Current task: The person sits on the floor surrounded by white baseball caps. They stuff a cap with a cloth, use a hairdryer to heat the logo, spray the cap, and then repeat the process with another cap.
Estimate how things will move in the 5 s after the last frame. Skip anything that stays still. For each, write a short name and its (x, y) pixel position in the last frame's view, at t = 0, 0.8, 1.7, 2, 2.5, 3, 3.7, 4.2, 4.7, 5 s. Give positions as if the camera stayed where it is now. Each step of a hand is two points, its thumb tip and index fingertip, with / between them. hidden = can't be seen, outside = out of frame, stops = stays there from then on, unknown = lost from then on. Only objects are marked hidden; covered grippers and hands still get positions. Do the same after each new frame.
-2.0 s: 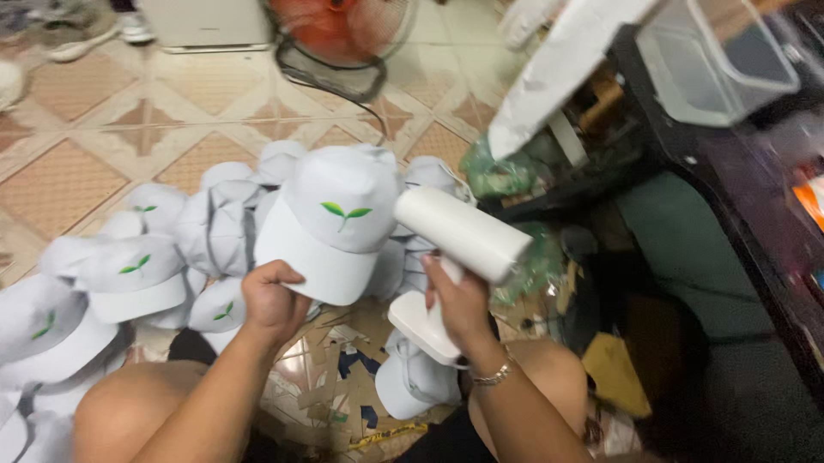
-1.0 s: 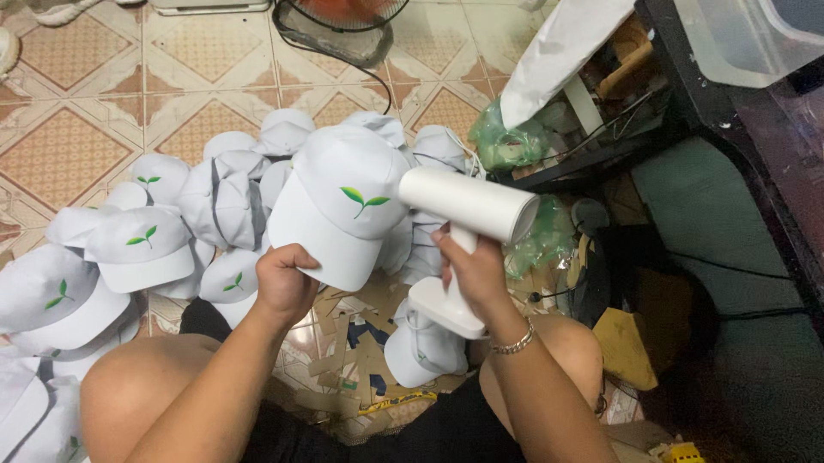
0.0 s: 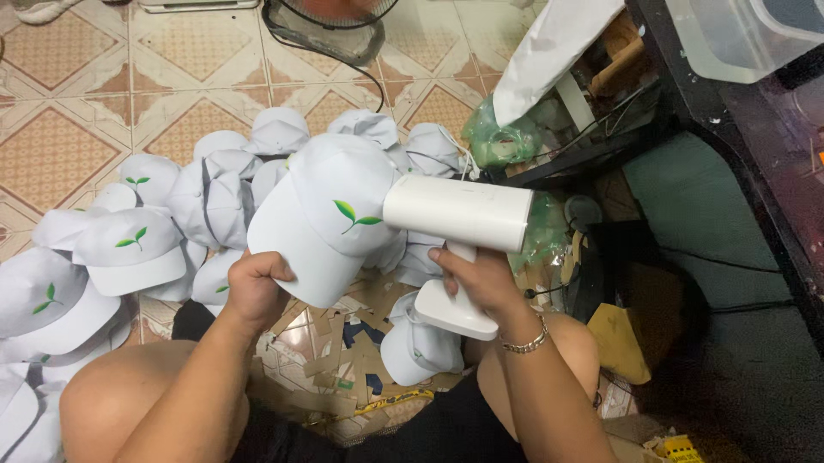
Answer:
white baseball cap with green sprout logo: (328, 216) (326, 217) (324, 207) (319, 205) (318, 206) (310, 197) (312, 202) (323, 213) (318, 212) (320, 221)
white handheld hairdryer/steamer: (458, 231) (462, 230) (424, 236) (424, 232) (410, 245) (421, 230) (423, 229) (440, 215) (429, 238) (419, 245)
left hand: (282, 267)/(292, 251) (273, 267)/(291, 243) (329, 263)/(328, 221) (325, 265)/(323, 222) (319, 267)/(319, 224) (307, 265)/(308, 213) (297, 264)/(310, 209) (289, 259)/(315, 211) (278, 256)/(311, 211) (291, 261)/(314, 214)
right hand: (434, 247)/(440, 243) (439, 251)/(444, 251) (397, 257)/(401, 252) (395, 256)/(400, 251) (389, 260)/(396, 273) (392, 254)/(396, 258) (396, 254)/(400, 262) (425, 245)/(424, 233) (425, 259)/(430, 242) (417, 263)/(421, 244)

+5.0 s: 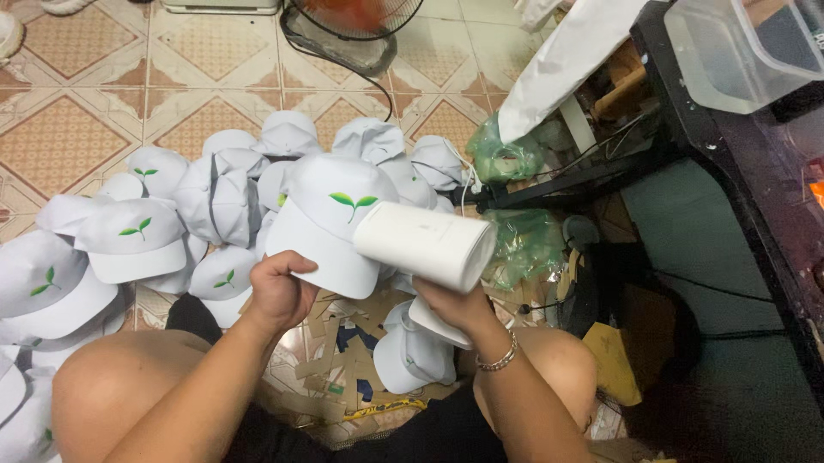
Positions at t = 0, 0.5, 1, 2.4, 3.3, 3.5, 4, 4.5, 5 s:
white baseball cap with green sprout logo: (332, 224) (334, 211) (356, 209) (352, 222) (342, 239) (348, 237) (350, 252) (345, 238) (347, 222)
white handheld hairdryer/steamer: (426, 253) (445, 242) (457, 231) (441, 239) (403, 267) (410, 251) (414, 246) (407, 257) (441, 225)
green kiwi-print cloth: hidden (280, 168) (325, 170) (320, 199) (321, 215) (322, 220) (330, 225) (322, 216) (314, 198)
left hand: (302, 260)/(326, 217) (315, 244)/(321, 220) (327, 275)/(337, 235) (333, 288)/(342, 262) (323, 284)/(332, 274) (323, 286)/(328, 281) (327, 290)/(334, 282) (323, 281)/(327, 278) (320, 278)/(331, 247)
right hand: (423, 271)/(428, 252) (431, 269)/(439, 253) (442, 256)/(443, 253) (431, 264)/(437, 237) (419, 278)/(423, 241) (418, 280)/(422, 246) (419, 282)/(421, 247) (425, 270)/(425, 239) (426, 256)/(424, 242)

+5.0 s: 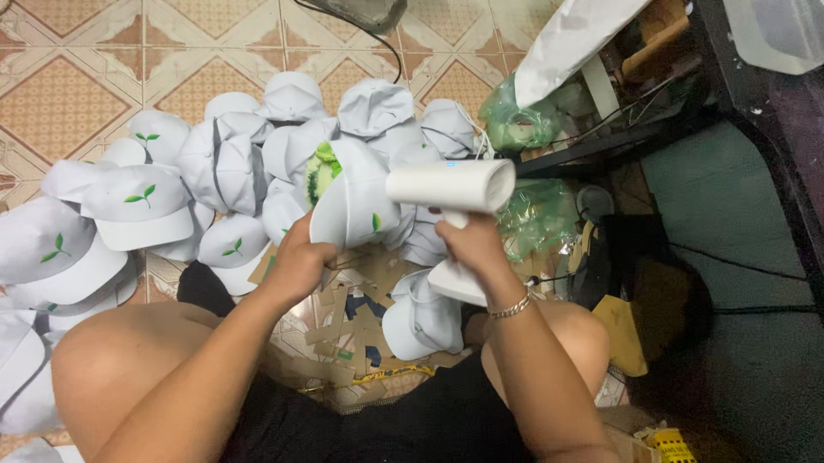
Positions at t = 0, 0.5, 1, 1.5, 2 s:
white handheld hairdryer/steamer: (452, 202) (468, 205) (469, 202) (451, 216) (473, 201)
green kiwi-print cloth: (322, 171) (333, 150) (325, 146) (317, 145) hidden
left hand: (328, 253)/(339, 222) (315, 256)/(333, 218) (310, 259)/(329, 227) (306, 256)/(329, 216) (306, 237)/(336, 196)
right hand: (436, 233)/(433, 219) (456, 232)/(446, 217) (454, 240)/(444, 223) (447, 244)/(446, 227) (456, 228)/(454, 215)

